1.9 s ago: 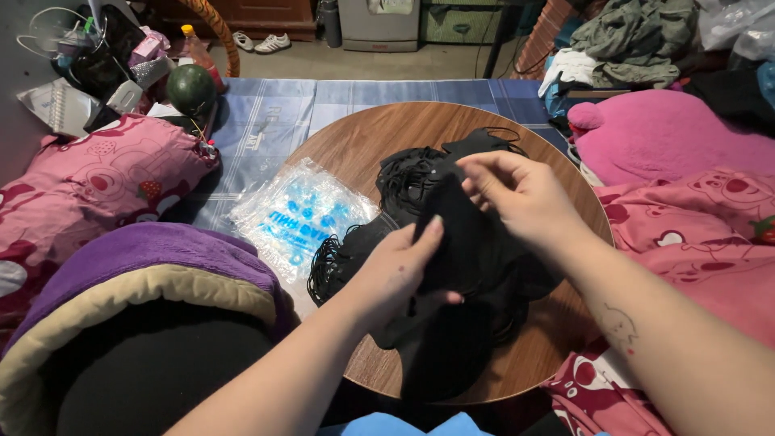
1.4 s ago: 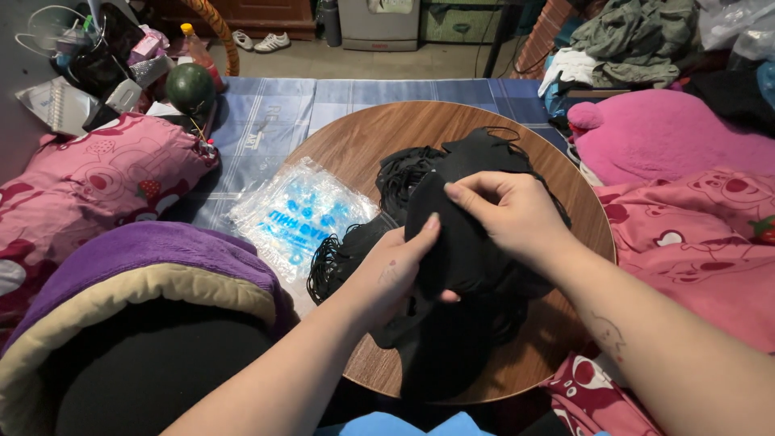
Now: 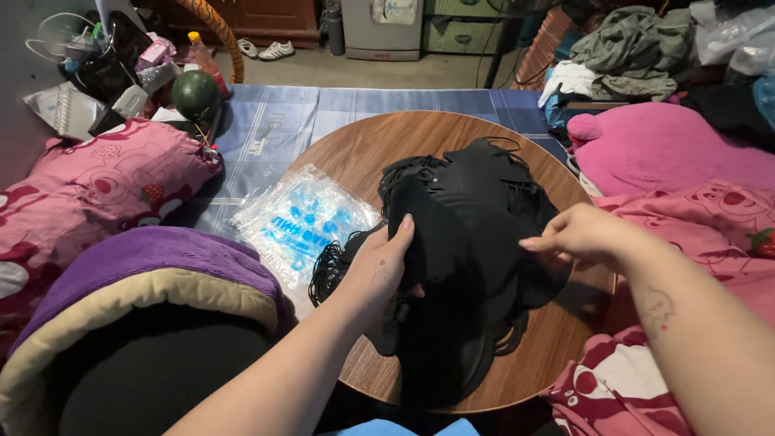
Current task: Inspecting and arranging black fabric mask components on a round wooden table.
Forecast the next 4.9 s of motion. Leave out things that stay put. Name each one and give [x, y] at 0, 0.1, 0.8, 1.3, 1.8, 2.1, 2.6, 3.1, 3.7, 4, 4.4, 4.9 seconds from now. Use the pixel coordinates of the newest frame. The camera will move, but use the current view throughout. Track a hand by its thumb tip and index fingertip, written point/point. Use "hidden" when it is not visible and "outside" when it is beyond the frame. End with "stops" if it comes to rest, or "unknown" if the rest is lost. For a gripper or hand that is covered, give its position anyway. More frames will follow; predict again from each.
stack of black fabric masks: [424, 240] [424, 240] [420, 246] [421, 262] [443, 248] [442, 246] [436, 242] [417, 225] [409, 228] [411, 229] [411, 231] [421, 238]
black fabric mask: [494, 248] [496, 246] [485, 218] [452, 236] [448, 240] [447, 241] hidden hidden hidden hidden hidden hidden
black fabric mask: hidden hidden hidden hidden hidden hidden hidden hidden [475, 248] [476, 245] [482, 227] [515, 182]
left hand: [406, 217]/[424, 241] [405, 217]/[423, 240] [414, 218]/[425, 235] [397, 192]/[440, 225] [444, 226]/[452, 242] [444, 228]/[453, 246] [431, 217]/[443, 241] [383, 204]/[400, 234] [384, 205]/[405, 234] [385, 207]/[406, 236] [387, 209]/[405, 238] [402, 208]/[418, 234]
right hand: [529, 247]/[545, 255] [533, 242]/[547, 248] [507, 169]/[510, 168] [458, 193]/[464, 189] [454, 201]/[462, 202] [454, 201]/[462, 203] [448, 222]/[441, 197] [481, 223]/[474, 205] [486, 243]/[528, 229] [501, 235]/[526, 221] [518, 203]/[536, 202] [563, 146]/[566, 159]

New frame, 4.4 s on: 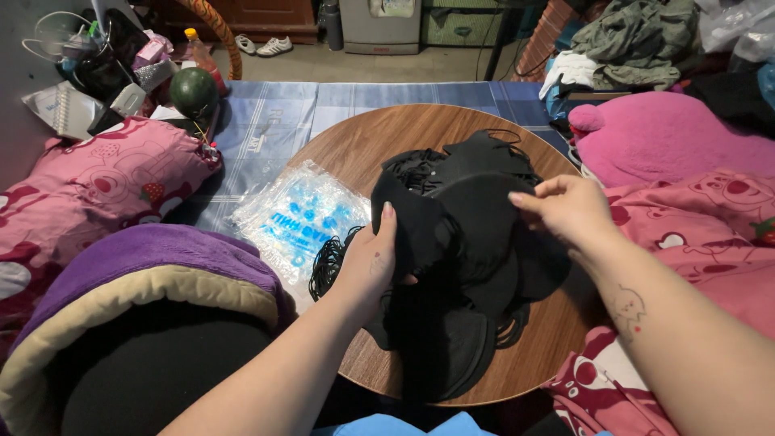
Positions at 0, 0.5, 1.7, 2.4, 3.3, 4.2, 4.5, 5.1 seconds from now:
stack of black fabric masks: [411, 225] [420, 233] [450, 244] [427, 227] [397, 219] [400, 220] [407, 225] [423, 235]
black fabric mask: [482, 220] [515, 175] [454, 240] hidden hidden hidden hidden hidden
black fabric mask: hidden hidden hidden hidden [471, 227] [491, 207] [510, 192] [494, 178]
left hand: [386, 204]/[405, 232] [400, 202]/[417, 229] [446, 223]/[455, 248] [405, 207]/[413, 240] [379, 203]/[393, 226] [383, 203]/[392, 226] [394, 206]/[402, 231] [408, 207]/[423, 234]
right hand: [518, 196]/[536, 194] [563, 137]/[566, 151] [451, 196]/[461, 190] [457, 229]/[454, 202] [499, 214]/[523, 212] [531, 181]/[537, 180] [559, 154]/[559, 158] [528, 155]/[522, 149]

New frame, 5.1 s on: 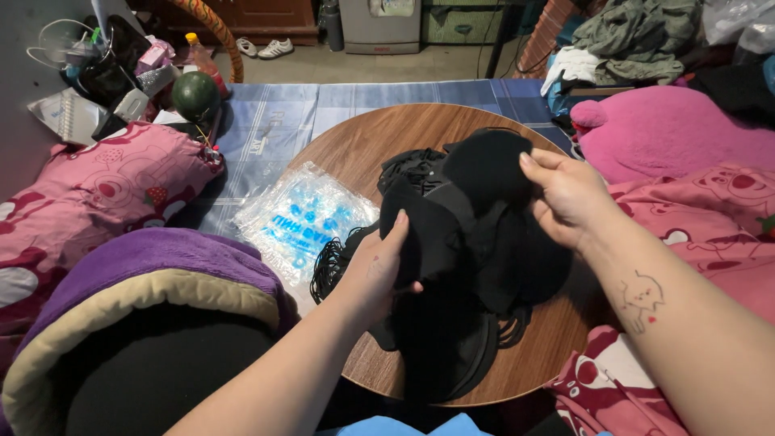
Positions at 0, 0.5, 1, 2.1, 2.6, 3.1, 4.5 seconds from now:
stack of black fabric masks: [421, 235] [416, 248] [418, 255] [433, 240] [430, 249] [405, 212] [413, 230]
black fabric mask: [492, 177] [445, 223] [442, 231] hidden hidden hidden hidden
left hand: [405, 208]/[421, 234] [387, 195]/[430, 228] [385, 185]/[428, 218] [438, 232]/[438, 254] [431, 228]/[436, 258] [373, 194]/[392, 221] [397, 207]/[408, 236]
right hand: [525, 153]/[520, 146] [463, 185]/[467, 181] [450, 197]/[453, 195] [439, 216]/[430, 173] [429, 224]/[417, 193] [468, 222]/[460, 199] [483, 216]/[509, 197]

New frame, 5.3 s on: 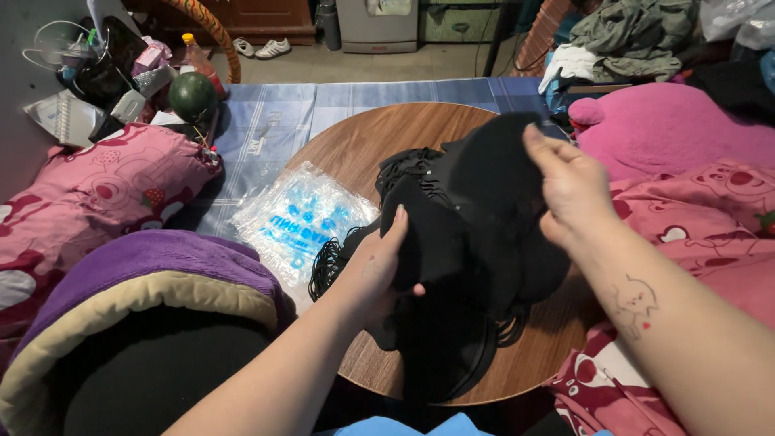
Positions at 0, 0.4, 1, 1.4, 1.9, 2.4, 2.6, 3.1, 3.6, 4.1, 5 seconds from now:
stack of black fabric masks: [421, 235] [411, 243] [433, 235] [430, 236] [425, 244] [425, 239] [430, 231] [420, 223] [393, 218] [395, 220] [398, 222]
black fabric mask: [499, 170] [438, 222] [435, 230] hidden hidden hidden hidden hidden hidden hidden hidden
left hand: [406, 203]/[423, 231] [383, 185]/[418, 216] [421, 205]/[436, 227] [426, 212]/[437, 232] [432, 232]/[427, 249] [422, 230]/[422, 245] [416, 237]/[418, 229] [409, 214]/[415, 233] [378, 200]/[393, 226] stops
right hand: [530, 127]/[531, 143] [446, 193]/[446, 181] [442, 197]/[447, 193] [436, 206]/[438, 186] [418, 217]/[414, 176] [415, 222]/[413, 173] [413, 230]/[429, 155] [436, 244]/[436, 200] [481, 200]/[490, 198] [485, 240]/[514, 218] [489, 242]/[508, 228]

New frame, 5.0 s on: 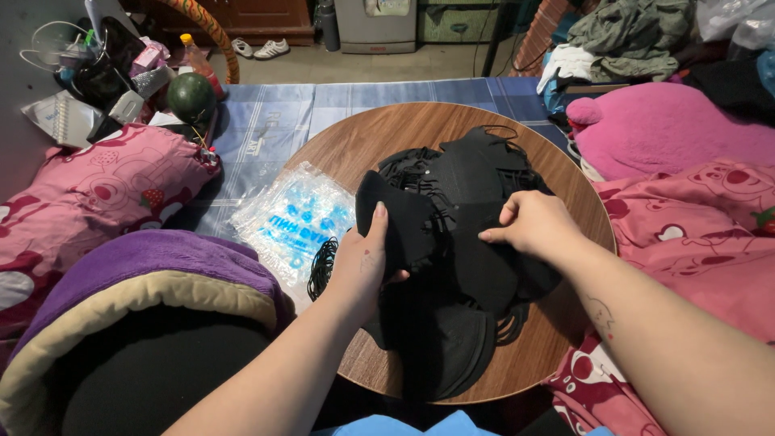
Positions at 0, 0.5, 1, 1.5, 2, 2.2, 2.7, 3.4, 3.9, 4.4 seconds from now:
stack of black fabric masks: [397, 222] [393, 214] [425, 228] [377, 208] [406, 222] [396, 230] [419, 239] [425, 232] [402, 209] [383, 213]
black fabric mask: [484, 252] [482, 244] [459, 249] [437, 206] [468, 153] [428, 209] [428, 226] hidden hidden hidden
left hand: [380, 202]/[392, 227] [398, 207]/[400, 222] [435, 246]/[432, 258] [392, 206]/[394, 226] [392, 192]/[406, 221] [373, 178]/[409, 213] [373, 178]/[423, 211] [430, 216]/[431, 239] [390, 193]/[395, 220] [374, 194]/[380, 219]
right hand: [488, 242]/[507, 228] [468, 205]/[488, 174] [444, 235]/[460, 203] [461, 195]/[489, 181] [491, 144]/[494, 144] [453, 185]/[456, 173] [445, 207]/[441, 188] [437, 211]/[436, 194] [474, 223]/[469, 204] [496, 249]/[516, 228]

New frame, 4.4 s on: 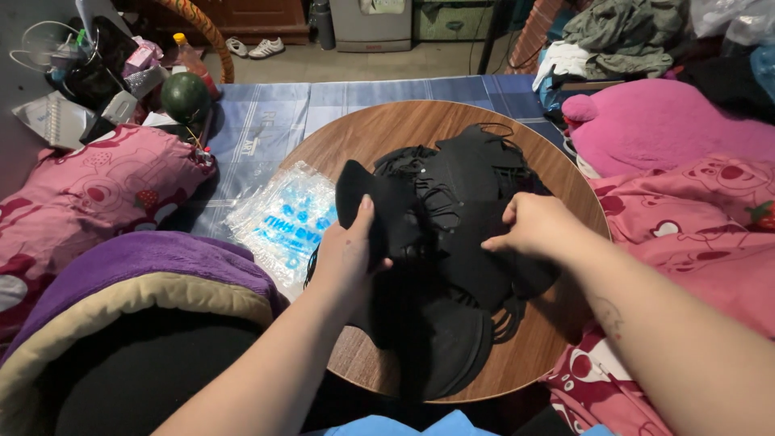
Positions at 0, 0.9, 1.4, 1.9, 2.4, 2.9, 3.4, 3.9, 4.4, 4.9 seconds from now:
stack of black fabric masks: [378, 212] [395, 214] [422, 220] [389, 216] [370, 206] [388, 230] [412, 236] [422, 228] [417, 226] [388, 213]
black fabric mask: [480, 248] [485, 243] [462, 244] [453, 215] [438, 191] [417, 208] [420, 224] hidden hidden hidden
left hand: [368, 193]/[375, 218] [405, 214]/[401, 227] [425, 236]/[420, 233] [403, 219]/[399, 235] [394, 199]/[389, 223] [352, 175]/[401, 212] [363, 175]/[411, 209] [414, 206]/[423, 229] [415, 207]/[417, 233] [378, 197]/[386, 221]
right hand: [492, 247]/[511, 225] [475, 220]/[477, 210] [446, 232]/[452, 222] [450, 204]/[476, 165] [458, 179]/[468, 174] [442, 189]/[447, 173] [435, 203]/[436, 181] [438, 196]/[440, 181] [436, 229]/[434, 194] [487, 225]/[516, 196]

